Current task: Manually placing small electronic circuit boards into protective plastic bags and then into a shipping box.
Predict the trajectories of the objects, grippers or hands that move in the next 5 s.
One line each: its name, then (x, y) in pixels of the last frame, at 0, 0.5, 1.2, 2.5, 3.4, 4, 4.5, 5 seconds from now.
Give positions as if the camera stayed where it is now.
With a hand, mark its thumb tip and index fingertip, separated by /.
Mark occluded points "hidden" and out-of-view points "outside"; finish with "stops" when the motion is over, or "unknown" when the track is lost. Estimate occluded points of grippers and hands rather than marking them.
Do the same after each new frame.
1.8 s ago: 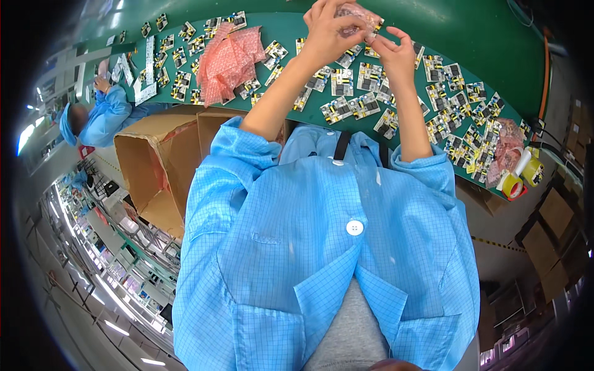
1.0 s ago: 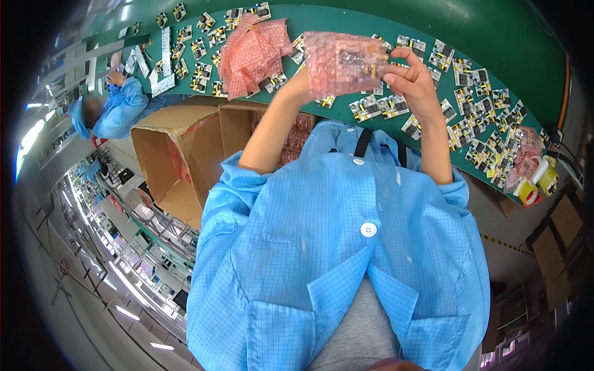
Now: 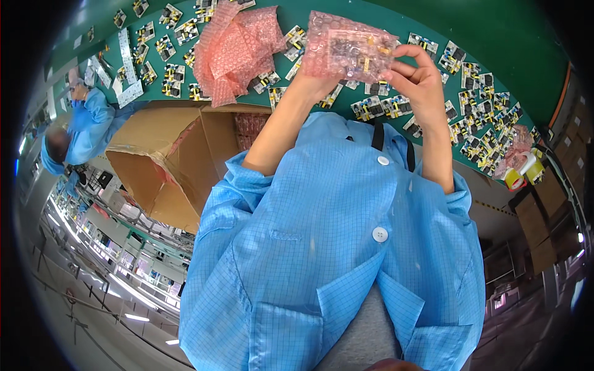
circuit board in pink bubble bag: (351, 50) outside outside hidden hidden hidden hidden hidden
small circuit board: hidden hidden hidden (405, 15) (475, 28) (478, 48) (488, 40) (504, 40)
pink bubble bag: hidden hidden hidden (224, 24) (441, 11) (464, 32) (464, 18) (467, 22)
left hand: (333, 34)/(355, 29) (358, 13)/(359, 4) outside (231, 29)/(222, 26) (435, 30)/(443, 19) (461, 28)/(458, 22) (465, 26)/(466, 21) (469, 31)/(472, 29)
right hand: (385, 71)/(392, 50) (373, 22)/(372, 12) outside (394, 24)/(414, 3) (473, 29)/(486, 27) (487, 59)/(485, 52) (495, 57)/(496, 50) (514, 63)/(516, 56)

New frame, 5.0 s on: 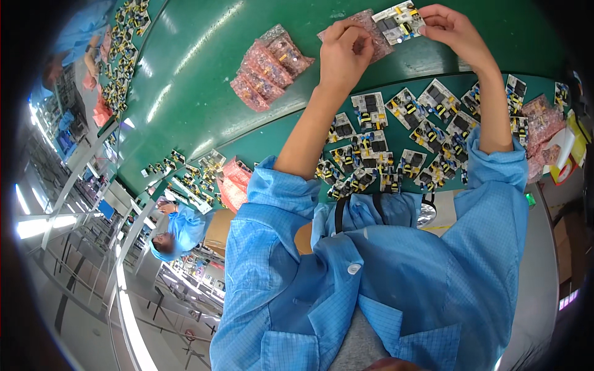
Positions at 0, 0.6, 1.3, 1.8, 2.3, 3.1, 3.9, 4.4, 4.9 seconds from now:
bunch of bagged circuit boards: (270, 68) (270, 68) (270, 68) (270, 68) (270, 68) hidden (323, 52) (323, 138) (324, 246)
small circuit board: (399, 22) (410, 33) (417, 39) (414, 41) (391, 76) (301, 152) hidden hidden hidden
pink bubble bag: (358, 37) (366, 40) (372, 40) (383, 43) (372, 79) (297, 154) hidden hidden hidden
left hand: (372, 45)/(370, 41) (378, 47)/(379, 42) (390, 47)/(392, 41) (388, 48)/(392, 44) (372, 81)/(376, 76) (285, 166)/(272, 151) (295, 71)/(291, 65) (298, 167)/(293, 143) (324, 261)/(314, 228)
right hand: (441, 39)/(436, 25) (435, 44)/(432, 31) (445, 47)/(441, 35) (434, 53)/(433, 47) (405, 83)/(406, 73) (323, 143)/(321, 130) (330, 29)/(340, 15) (335, 143)/(333, 103) (328, 263)/(315, 240)

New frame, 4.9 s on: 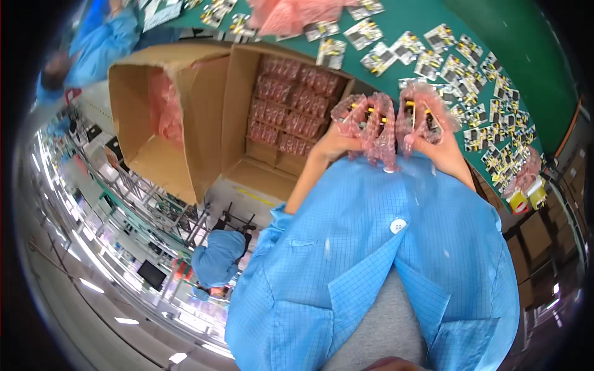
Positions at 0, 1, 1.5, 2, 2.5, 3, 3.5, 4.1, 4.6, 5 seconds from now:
bunch of bagged circuit boards: (394, 121) (290, 169) (297, 161) (294, 164) (295, 162) (295, 163) (295, 166) (295, 166) hidden hidden
small circuit board: hidden hidden hidden hidden hidden hidden (433, 39) (437, 32) (439, 40) (436, 8)
left hand: (367, 147)/(367, 99) (281, 171)/(280, 165) (293, 166)/(286, 157) (290, 168)/(283, 156) (302, 165)/(297, 160) (299, 169)/(290, 164) (286, 144)/(286, 145) (307, 5)/outside outside outside
right hand: (404, 143)/(414, 99) (287, 173)/(292, 166) (295, 165)/(306, 160) (298, 162)/(305, 161) (298, 184)/(296, 181) (388, 168)/(385, 164) (418, 112)/(414, 107) (425, 42)/(441, 22) (431, 53)/(448, 31) (429, 20)/(446, 5)

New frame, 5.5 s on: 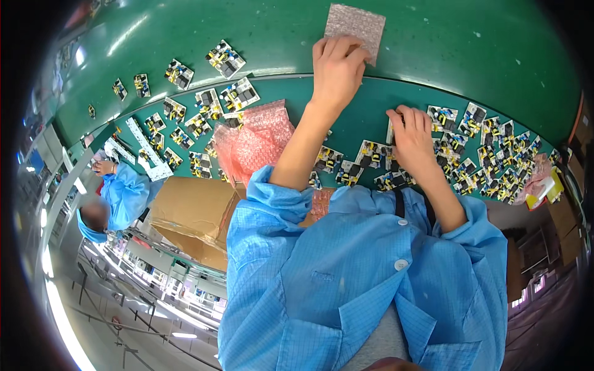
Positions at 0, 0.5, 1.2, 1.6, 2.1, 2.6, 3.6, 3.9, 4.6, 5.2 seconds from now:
pink bubble bag: (355, 32) (213, 126) (373, 41) (375, 44) (374, 43) (381, 42) (389, 46) (387, 52) (371, 59) (379, 62)
small circuit board: (226, 58) (236, 56) (419, 30) (435, 60) (419, 50) (412, 52) (401, 49) (395, 53) (383, 59) (381, 57)
left hand: (357, 59)/(362, 54) (228, 141)/(221, 142) (354, 71)/(352, 67) (373, 60)/(380, 52) (390, 50)/(391, 47) (390, 52)/(394, 49) (395, 56)/(401, 53) (395, 54)/(401, 52) (383, 67)/(385, 61) (380, 69)/(382, 61)
right hand: (397, 140)/(394, 110) (247, 61)/(240, 31) (403, 27)/(421, 23) (450, 72)/(450, 60) (436, 69)/(437, 57) (432, 67)/(430, 55) (418, 67)/(422, 50) (416, 65)/(423, 47) (402, 74)/(407, 54) (397, 74)/(399, 60)

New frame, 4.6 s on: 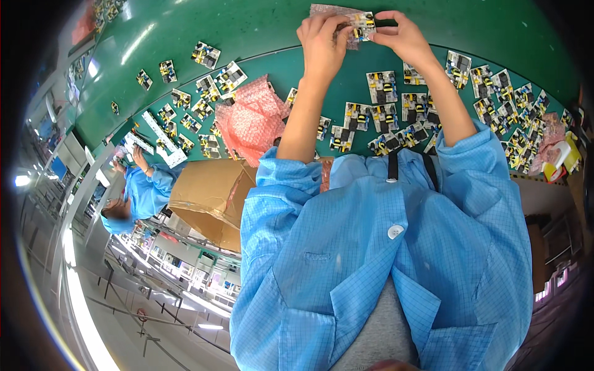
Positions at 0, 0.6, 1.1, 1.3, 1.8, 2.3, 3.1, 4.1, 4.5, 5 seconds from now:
pink bubble bag: (335, 25) (341, 26) (335, 20) (338, 21) (339, 28) (338, 33) (327, 103) (341, 153) (333, 171) (329, 156)
small circuit board: (357, 26) (355, 25) (358, 18) (362, 17) (357, 25) (352, 30) (341, 90) (353, 142) (344, 161) (340, 149)
left hand: (348, 30)/(348, 24) (344, 31)/(343, 24) (342, 24)/(341, 18) (340, 23)/(338, 18) (340, 24)/(339, 20) (345, 32)/(342, 24) (340, 103)/(338, 82) (326, 150)/(341, 123) (325, 169)/(347, 145) (316, 156)/(336, 132)
right hand: (372, 34)/(378, 17) (367, 35)/(372, 24) (371, 27)/(371, 19) (373, 25)/(375, 16) (370, 29)/(369, 18) (360, 35)/(360, 25) (374, 92)/(362, 71) (385, 151)/(357, 122) (378, 164)/(356, 136) (371, 151)/(361, 124)

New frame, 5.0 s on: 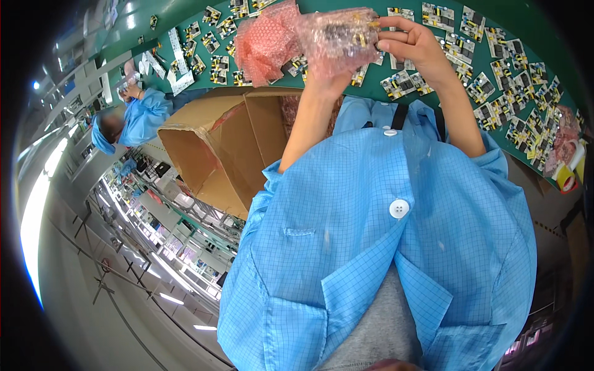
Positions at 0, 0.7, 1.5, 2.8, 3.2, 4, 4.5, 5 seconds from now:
pink bubble bag: (338, 42) (347, 27) (359, 2) hidden hidden hidden hidden hidden
small circuit board: (351, 36) (357, 23) (364, 0) hidden hidden hidden hidden hidden
left hand: (325, 29)/(350, 18) (361, 22)/(371, 17) outside outside outside outside (348, 3)/(343, 2) (348, 9)/(353, 6)
right hand: (383, 45)/(376, 24) (383, 27)/(377, 13) outside outside outside (356, 1)/outside (359, 3)/outside (362, 8)/(363, 4)

